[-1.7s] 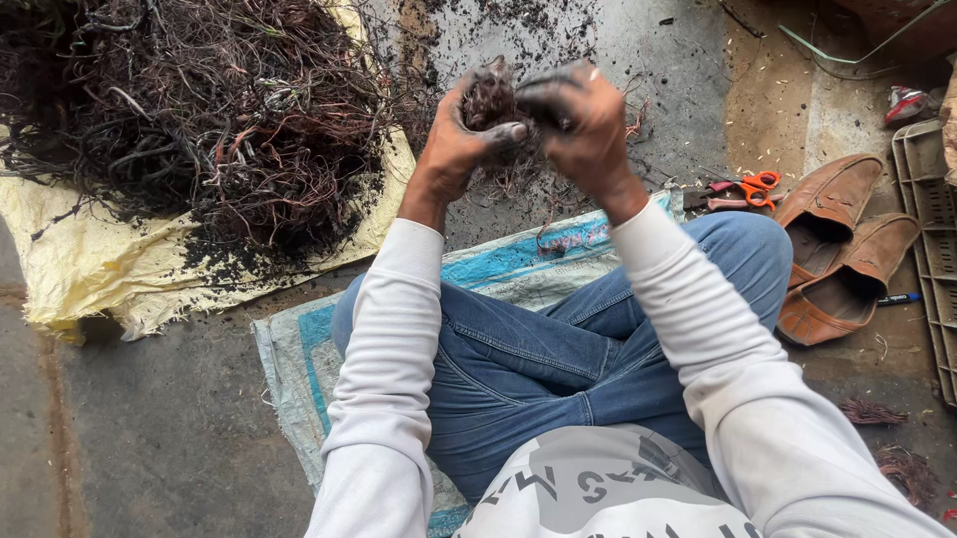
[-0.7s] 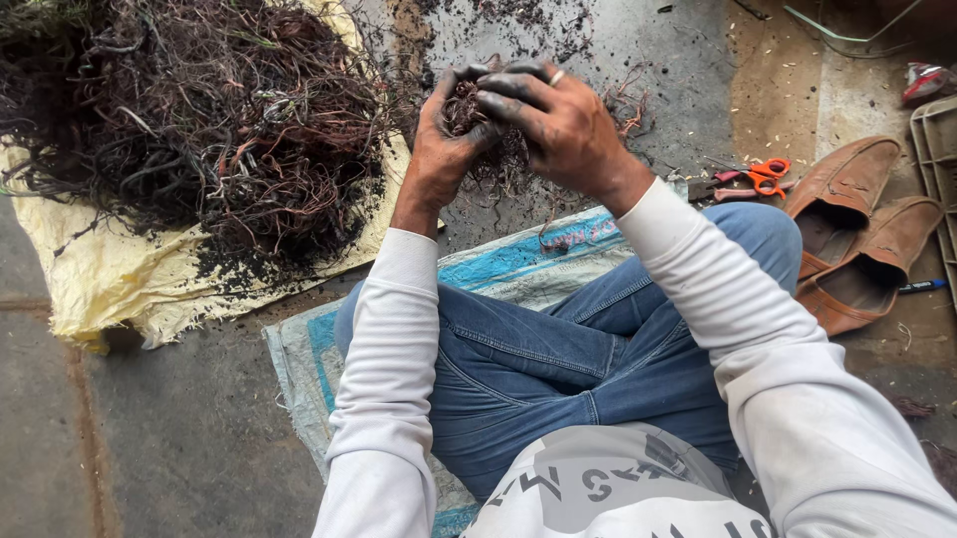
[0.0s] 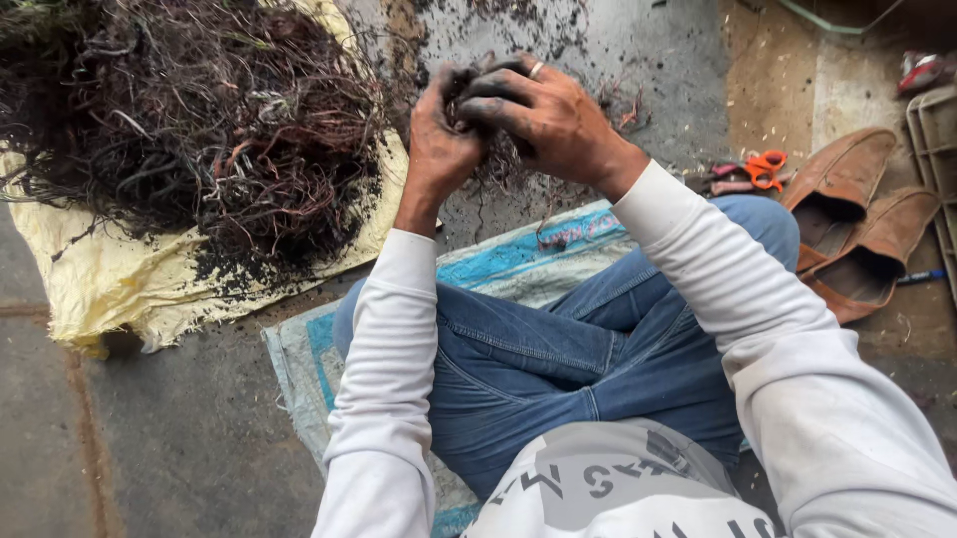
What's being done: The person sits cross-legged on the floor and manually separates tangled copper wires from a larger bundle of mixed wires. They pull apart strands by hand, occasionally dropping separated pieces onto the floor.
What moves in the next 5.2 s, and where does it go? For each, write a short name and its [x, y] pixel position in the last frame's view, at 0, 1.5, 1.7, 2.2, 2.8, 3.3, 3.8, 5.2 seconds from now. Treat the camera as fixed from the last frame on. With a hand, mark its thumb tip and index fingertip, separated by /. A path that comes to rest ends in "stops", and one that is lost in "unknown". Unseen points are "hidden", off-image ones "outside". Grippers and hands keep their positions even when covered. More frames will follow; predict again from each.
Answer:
handful of tangled copper wires: [473, 111] [461, 92] [462, 96] [472, 106] [460, 111] [461, 102] [461, 104] [487, 124]
left hand: [500, 111]/[482, 73] [511, 128]/[448, 38] [497, 113]/[448, 46] [497, 128]/[455, 53] [484, 131]/[441, 64] [477, 128]/[441, 52] [480, 117]/[449, 57] [475, 110]/[463, 87]
right hand: [499, 126]/[465, 99] [484, 95]/[511, 70] [523, 83]/[516, 72] [525, 119]/[528, 98] [583, 74]/[566, 91] [533, 130]/[532, 89] [492, 172]/[480, 139] [570, 102]/[585, 96]

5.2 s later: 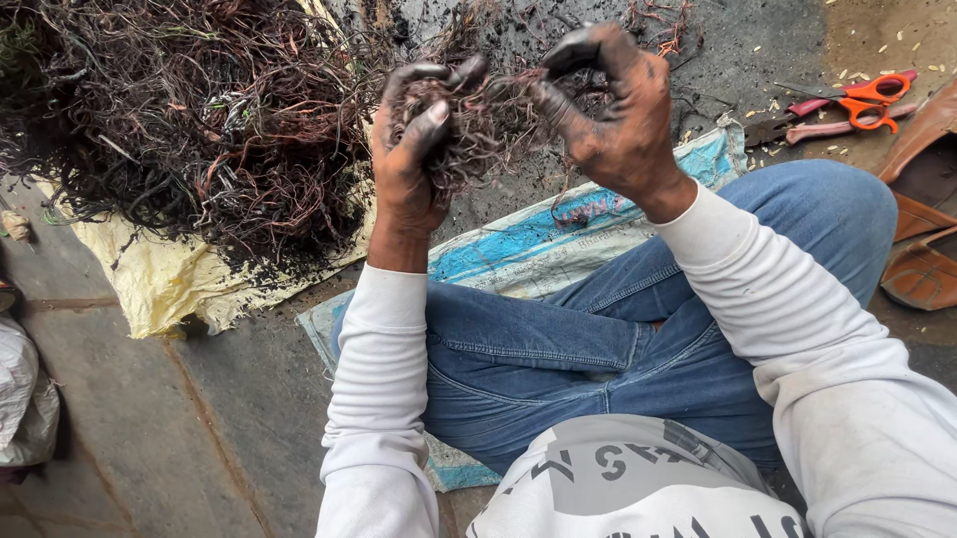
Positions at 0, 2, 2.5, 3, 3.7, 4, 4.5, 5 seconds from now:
left hand: [439, 110]/[433, 73] [416, 103]/[441, 103] [430, 93]/[450, 94] [413, 94]/[441, 100] [407, 90]/[433, 89] [403, 90]/[426, 88] [419, 90]/[410, 78] [396, 106]/[390, 77]
right hand: [540, 88]/[561, 73] [548, 80]/[559, 53] [503, 120]/[503, 92] [584, 46]/[577, 40] [531, 102]/[542, 91] [557, 93]/[564, 67] [494, 190]/[511, 138] [516, 188]/[496, 108]

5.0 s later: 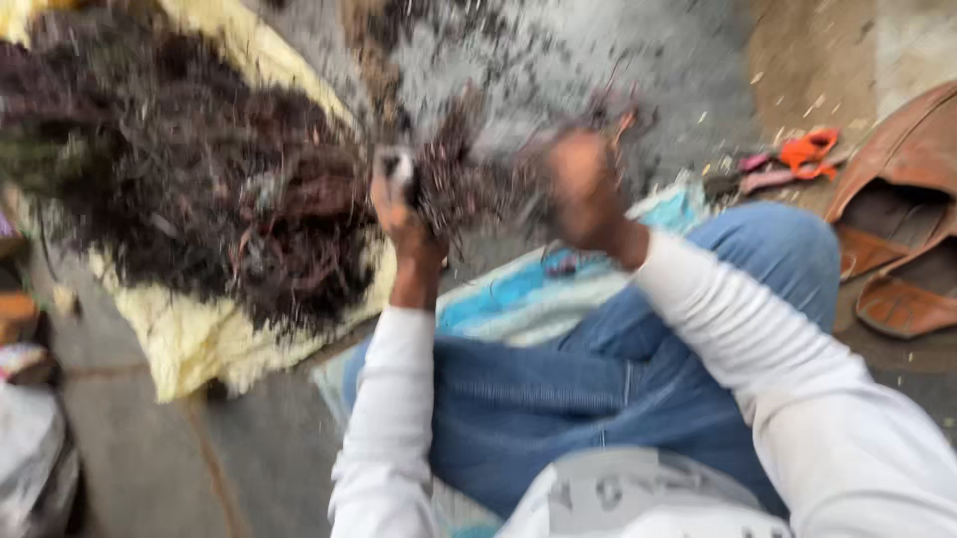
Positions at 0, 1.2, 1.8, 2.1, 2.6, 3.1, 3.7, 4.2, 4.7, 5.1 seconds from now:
left hand: [399, 174]/[394, 150] [472, 173]/[428, 141] [465, 169]/[423, 153] [468, 179]/[429, 159] [462, 176]/[430, 158] [432, 181]/[407, 147] [430, 171]/[408, 141] [425, 168]/[417, 144] [434, 165]/[429, 146] [408, 159]/[413, 152]
right hand: [507, 237]/[482, 171] [528, 145]/[523, 126] [530, 162]/[528, 148] [506, 174]/[514, 156] [513, 162]/[514, 149] [507, 188]/[505, 163] [553, 139]/[556, 110] [508, 193]/[508, 164] [499, 198]/[501, 179] [524, 147]/[541, 138]

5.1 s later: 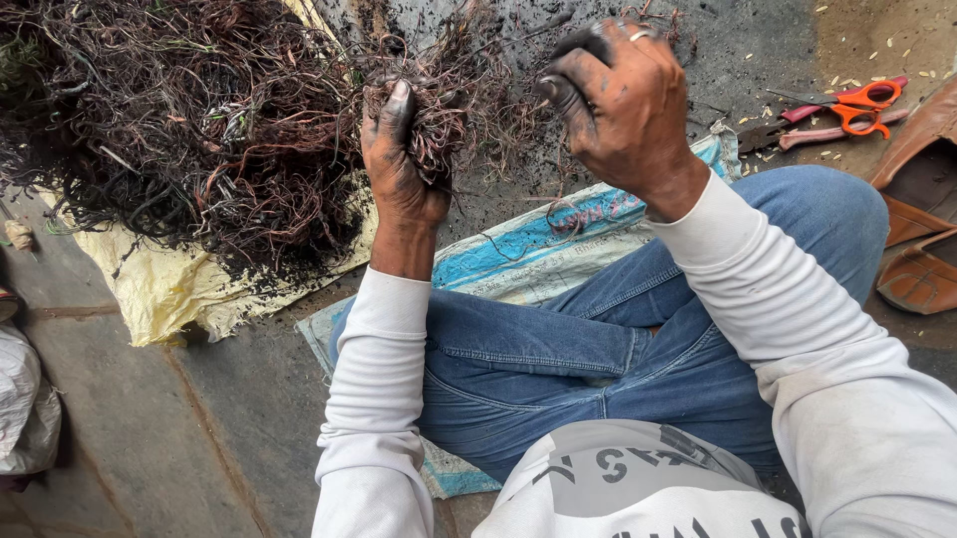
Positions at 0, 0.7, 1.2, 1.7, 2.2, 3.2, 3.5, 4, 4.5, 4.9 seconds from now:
handful of tangled copper wires: [432, 129] [415, 126] [407, 122] [403, 118] [394, 122] [410, 121] [409, 121] [394, 113] [382, 116] [383, 125]
left hand: [398, 91]/[403, 85] [377, 86]/[383, 81] [369, 86]/[370, 77] [363, 89]/[365, 77] [354, 88]/[362, 86] [367, 93]/[354, 83] [365, 99]/[351, 84] [359, 105]/[339, 117] [348, 106]/[331, 113] [341, 109]/[326, 114]
right hand: [535, 85]/[555, 76] [524, 136]/[508, 104] [533, 118]/[519, 104] [542, 113]/[529, 82] [559, 79]/[542, 78] [526, 88]/[516, 75] [541, 87]/[522, 73] [512, 94]/[513, 89] [515, 79]/[515, 71] [521, 101]/[511, 92]

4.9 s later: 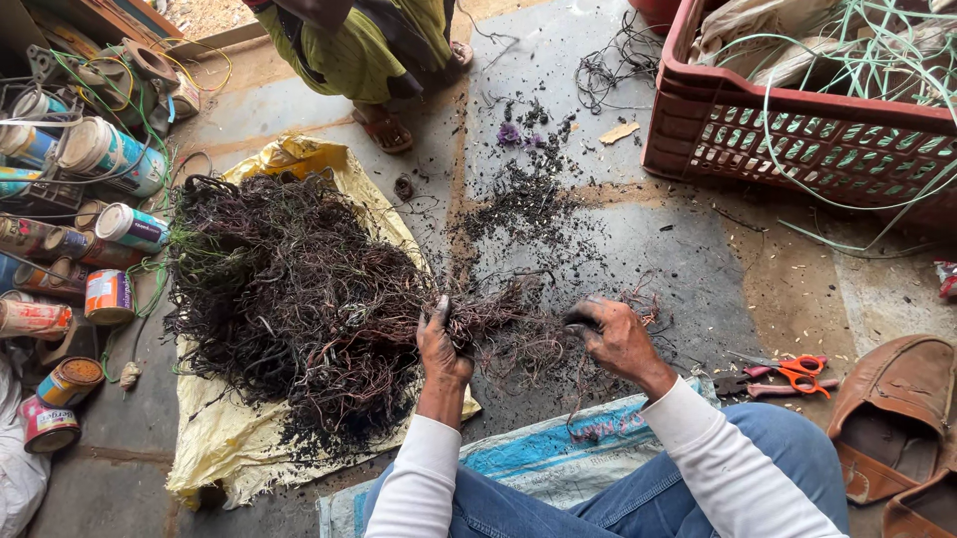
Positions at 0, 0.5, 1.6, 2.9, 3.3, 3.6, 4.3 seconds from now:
handful of tangled copper wires: [467, 323] [466, 330] [492, 333] [510, 348] [484, 334] [495, 340] [501, 329]
left hand: [445, 304]/[428, 306] [447, 300]/[446, 290] [474, 312]/[470, 303] [495, 320]/[492, 313] [472, 314]/[453, 309] [504, 324]/[487, 321] [516, 330]/[490, 303]
right hand: [574, 326]/[568, 319] [592, 327]/[583, 303] [585, 382]/[565, 348] [541, 366]/[549, 348] [605, 325]/[592, 330] [575, 342]/[572, 334] [567, 360]/[556, 349]

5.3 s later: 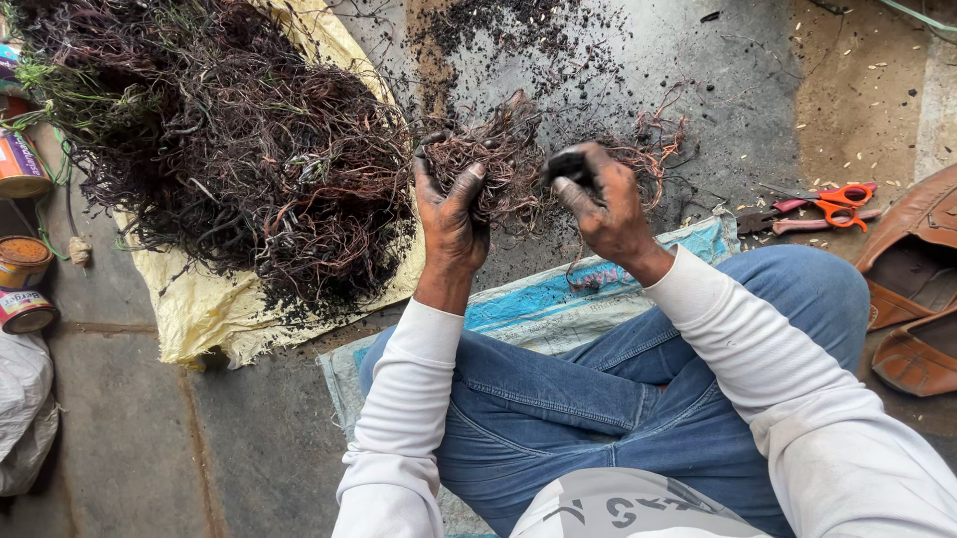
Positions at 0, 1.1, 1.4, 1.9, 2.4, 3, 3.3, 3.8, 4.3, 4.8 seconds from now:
handful of tangled copper wires: [467, 170] [470, 167] [476, 169] [471, 175] [452, 170] [455, 172] [471, 175] [487, 177] stops
left hand: [476, 170]/[432, 138] [495, 185]/[449, 126] [494, 193]/[455, 127] [477, 189]/[448, 127] [459, 181]/[430, 123] [467, 188]/[440, 121] [489, 194]/[459, 136] [507, 201]/[473, 145] stops
right hand: [559, 179]/[554, 167] [603, 172]/[576, 166] [597, 140]/[579, 122] [568, 170]/[545, 155] [588, 150]/[573, 140] [595, 138]/[576, 121] [560, 182]/[545, 169] [555, 191]/[548, 184] [557, 195]/[550, 189] [561, 173]/[563, 158]

